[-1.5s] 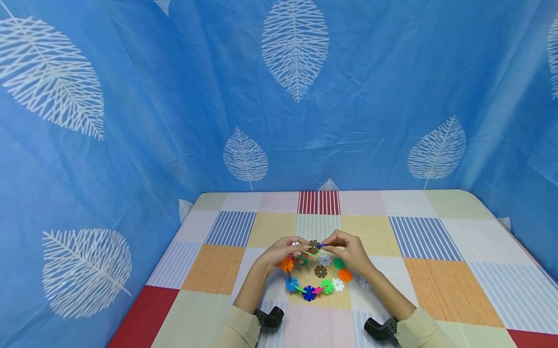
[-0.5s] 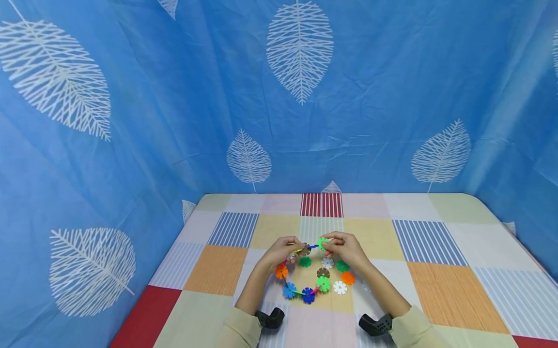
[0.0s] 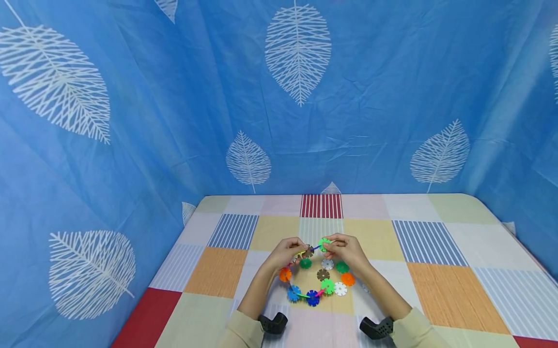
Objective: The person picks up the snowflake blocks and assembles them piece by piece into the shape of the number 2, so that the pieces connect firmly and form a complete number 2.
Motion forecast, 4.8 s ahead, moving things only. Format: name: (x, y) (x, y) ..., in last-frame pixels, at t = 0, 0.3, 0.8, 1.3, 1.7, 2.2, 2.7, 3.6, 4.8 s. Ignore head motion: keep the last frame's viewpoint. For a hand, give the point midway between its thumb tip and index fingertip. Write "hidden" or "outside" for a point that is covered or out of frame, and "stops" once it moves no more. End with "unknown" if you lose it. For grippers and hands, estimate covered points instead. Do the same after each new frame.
chain of colorful snowflake blocks: (285, 276) (285, 275) (281, 274) (272, 284) (274, 289) (274, 290) (275, 293) (280, 298) (281, 296)
light green snowflake block: (324, 245) (325, 244) (320, 244) (307, 249) (309, 253) (311, 255) stops
dark green snowflake block: (305, 262) (305, 262) (305, 262) (305, 260) (320, 249) stops
white snowflake block: (327, 264) (327, 264) (327, 264) (327, 264) (327, 264) (327, 264) (327, 264) (330, 263) (330, 249)
right hand: (326, 243) (325, 243) (321, 244) (310, 261) (321, 251) (324, 252) (322, 255) (332, 262) (331, 246)

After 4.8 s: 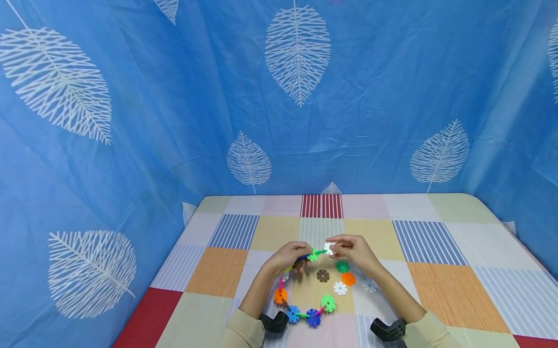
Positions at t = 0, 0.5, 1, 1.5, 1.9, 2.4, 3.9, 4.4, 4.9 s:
chain of colorful snowflake blocks: (281, 296) (284, 294) (281, 255) (278, 229) (307, 218) (314, 219) (350, 226) stops
light green snowflake block: (313, 256) (313, 253) (321, 237) (320, 236) (320, 247) (319, 250) (350, 261) stops
dark green snowflake block: (321, 252) (321, 248) (330, 239) (326, 242) (318, 253) (316, 256) (345, 267) hidden hidden
white snowflake block: (330, 248) (328, 245) (338, 241) (332, 247) (316, 258) (311, 262) (339, 272) stops
brown snowflake block: (323, 276) (323, 276) (323, 276) (323, 276) (323, 276) (323, 276) (391, 270) (361, 267) (350, 267)
left hand: (315, 255) (315, 251) (290, 255) (279, 235) (298, 212) (281, 217) (344, 272) (343, 270) (341, 268)
right hand: (331, 245) (333, 243) (342, 239) (337, 246) (322, 264) (340, 265) (394, 271) (365, 268) (354, 269)

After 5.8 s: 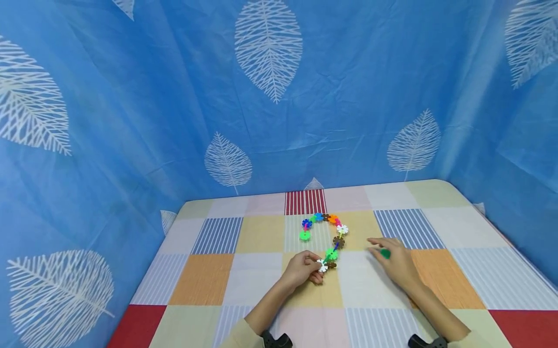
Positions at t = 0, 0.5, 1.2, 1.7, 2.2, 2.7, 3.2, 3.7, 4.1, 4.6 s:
green snowflake block: (385, 253) (374, 253) (337, 263) (337, 267) stops
orange snowflake block: (401, 261) (401, 261) (401, 261) (401, 261) (401, 260) (353, 263) (346, 262) (344, 263) stops
right hand: (370, 248) (376, 255) (342, 263) (361, 257) (404, 260) (356, 264) (349, 266) (347, 267) (344, 268) (383, 261)

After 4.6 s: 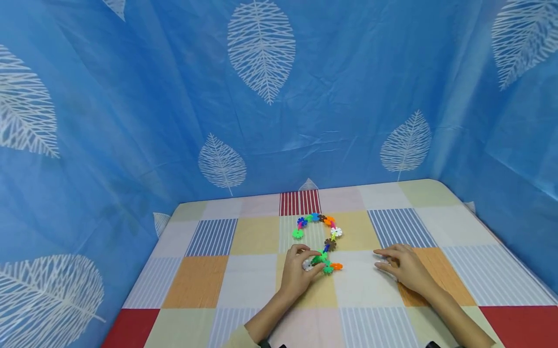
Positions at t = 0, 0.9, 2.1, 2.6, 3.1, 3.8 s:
white snowflake block: (384, 263) (346, 262) (343, 266) stops
white snowflake block: (399, 275) (399, 275) (399, 275) (399, 274) (358, 264) (356, 264)
left hand: (326, 262) (340, 265) (341, 267) (346, 267) stops
right hand: (377, 261) (349, 261) (351, 264) (399, 275) (363, 266) (358, 266)

